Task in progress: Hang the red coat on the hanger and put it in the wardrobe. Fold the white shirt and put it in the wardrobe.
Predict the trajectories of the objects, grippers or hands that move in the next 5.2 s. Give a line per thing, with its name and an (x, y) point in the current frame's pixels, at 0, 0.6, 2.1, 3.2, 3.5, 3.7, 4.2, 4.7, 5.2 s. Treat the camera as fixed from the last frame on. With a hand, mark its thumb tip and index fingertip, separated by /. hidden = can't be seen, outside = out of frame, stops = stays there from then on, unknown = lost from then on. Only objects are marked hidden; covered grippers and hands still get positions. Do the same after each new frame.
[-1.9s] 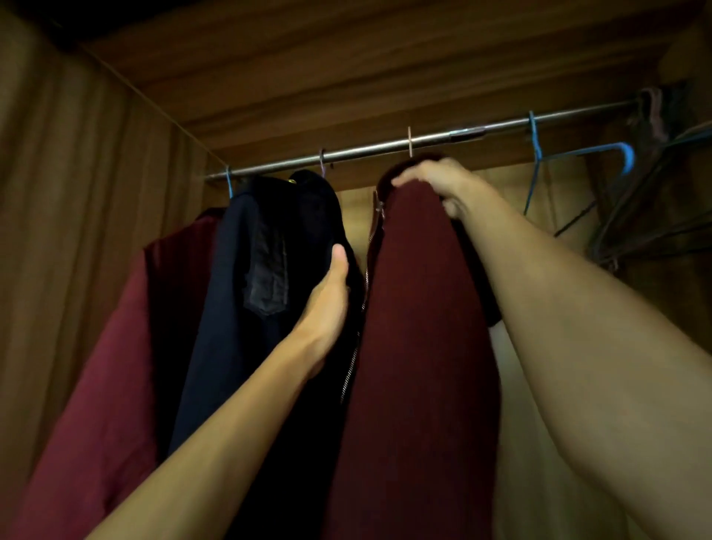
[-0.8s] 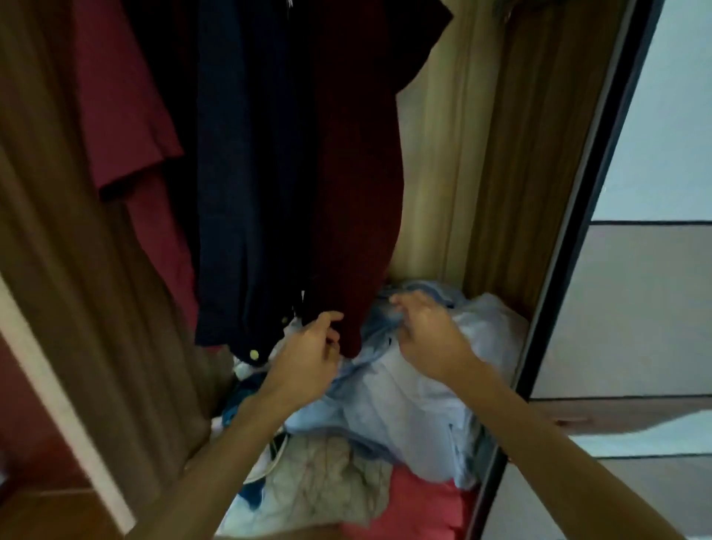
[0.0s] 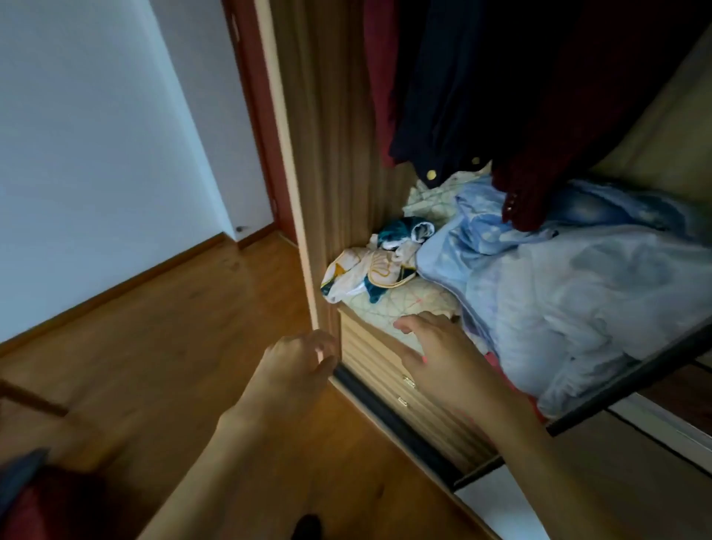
left hand: (333, 357)/(341, 342) outside outside unknown
right hand: (400, 347)/(392, 322) (14, 517)/outside outside outside unknown

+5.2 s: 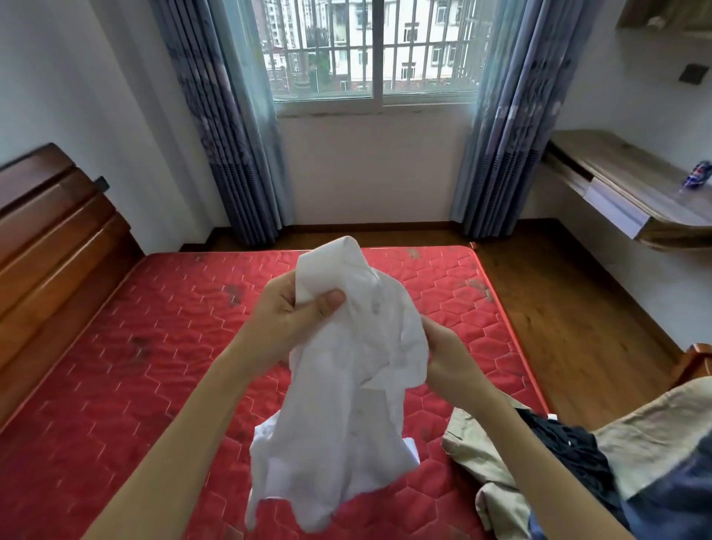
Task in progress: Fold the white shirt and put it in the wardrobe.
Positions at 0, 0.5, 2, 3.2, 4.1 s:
white button-up shirt: (345, 379) (300, 418) (271, 465) (295, 505) outside
left hand: (339, 292)/(346, 282) (235, 395)/(238, 361) (252, 388)/(233, 395) outside outside
right hand: (398, 353)/(389, 321) (374, 359)/(384, 366) (325, 394)/(330, 391) outside outside

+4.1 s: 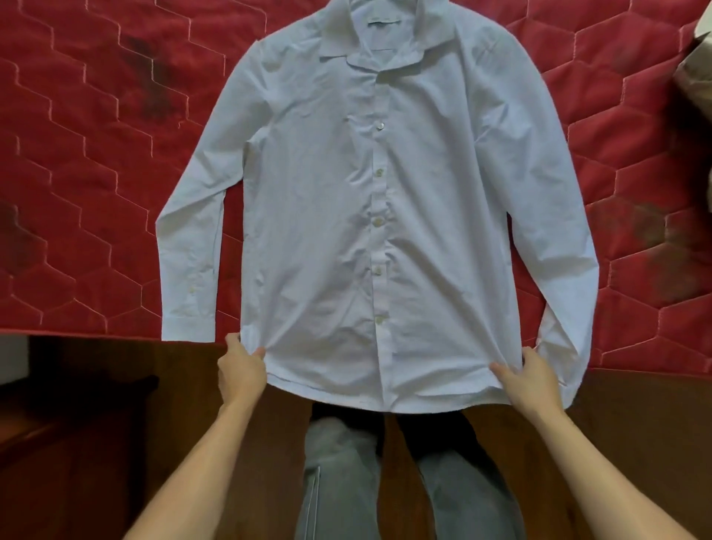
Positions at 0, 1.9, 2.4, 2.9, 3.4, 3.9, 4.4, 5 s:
white button-up shirt: (380, 217) (471, 160) (318, 48) (346, 158) (372, 175) (332, 148) (314, 80) (369, 159)
left hand: (259, 349)/(239, 340) (673, 227)/(657, 210) unknown
right hand: (491, 363)/(503, 352) outside outside (358, 159)/(369, 142) (401, 200)/(419, 165) (404, 200)/(414, 169) (194, 40)/(254, 32) (464, 108)/(489, 91)

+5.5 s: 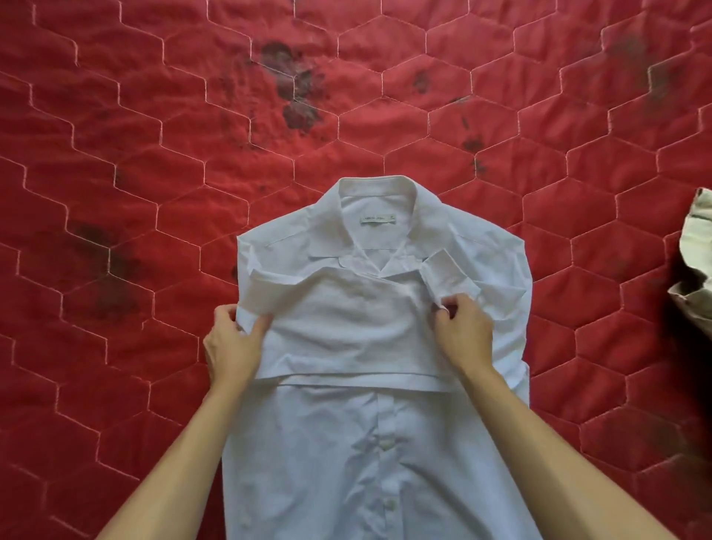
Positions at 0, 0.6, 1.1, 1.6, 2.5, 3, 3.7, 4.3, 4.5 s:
white button-up shirt: (380, 373) (380, 403) (377, 418) outside (380, 350) (387, 348) (300, 340) (300, 346) (304, 364)
left hand: (266, 315)/(244, 315) (269, 428)/(249, 448) outside outside (264, 302)/(243, 279) (337, 339)/(334, 318) (243, 348)/(258, 366) (252, 364)/(232, 370) (262, 413)/(259, 410)
right hand: (442, 308)/(443, 306) (488, 426)/(532, 420) outside outside (500, 323)/(524, 317) (497, 359)/(500, 348) (218, 439)/(222, 363) (352, 403)/(363, 394) (369, 418)/(379, 409)

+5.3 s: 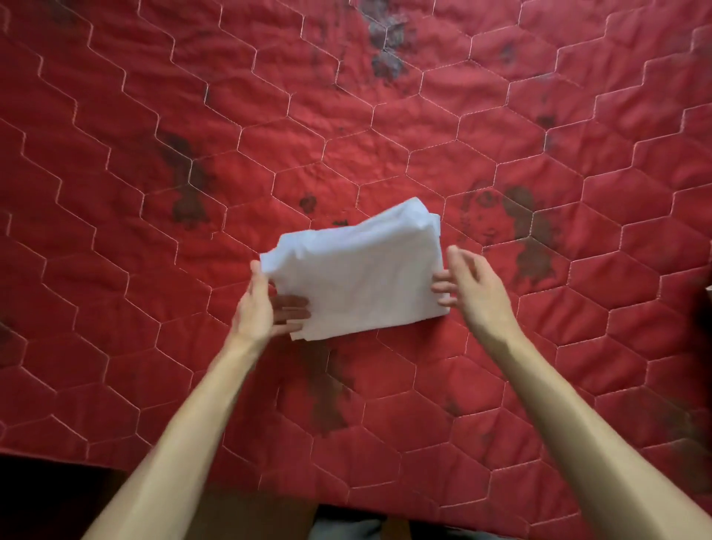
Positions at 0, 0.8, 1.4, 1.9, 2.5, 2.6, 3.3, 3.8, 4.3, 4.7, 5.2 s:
white button-up shirt: (358, 276) (379, 273) (380, 275) (369, 318) outside hidden hidden hidden hidden hidden hidden
left hand: (255, 260)/(285, 280) (330, 266)/(292, 242) (341, 273)/(312, 238) (331, 316)/(313, 320) outside unknown
right hand: (448, 250)/(443, 256) (436, 271)/(443, 279) (441, 258)/(468, 232) (410, 330)/(414, 342) unknown

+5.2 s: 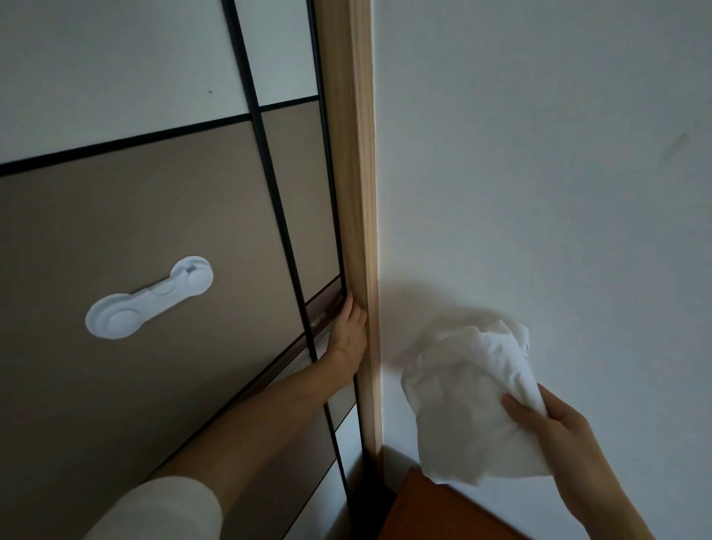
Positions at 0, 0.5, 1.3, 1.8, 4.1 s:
white button-up shirt: (473, 403) (444, 416) (381, 414) (288, 434) outside
sliding wardrobe door with white safety latch: (145, 323) (145, 323) outside outside hidden
left hand: (352, 343)/(363, 310) (344, 341)/(350, 311) (301, 425)/(316, 372) (252, 459)/(242, 514) outside
right hand: (503, 402)/(496, 385) (471, 407)/(466, 389) (401, 397)/(397, 381) (316, 415)/(318, 403) outside

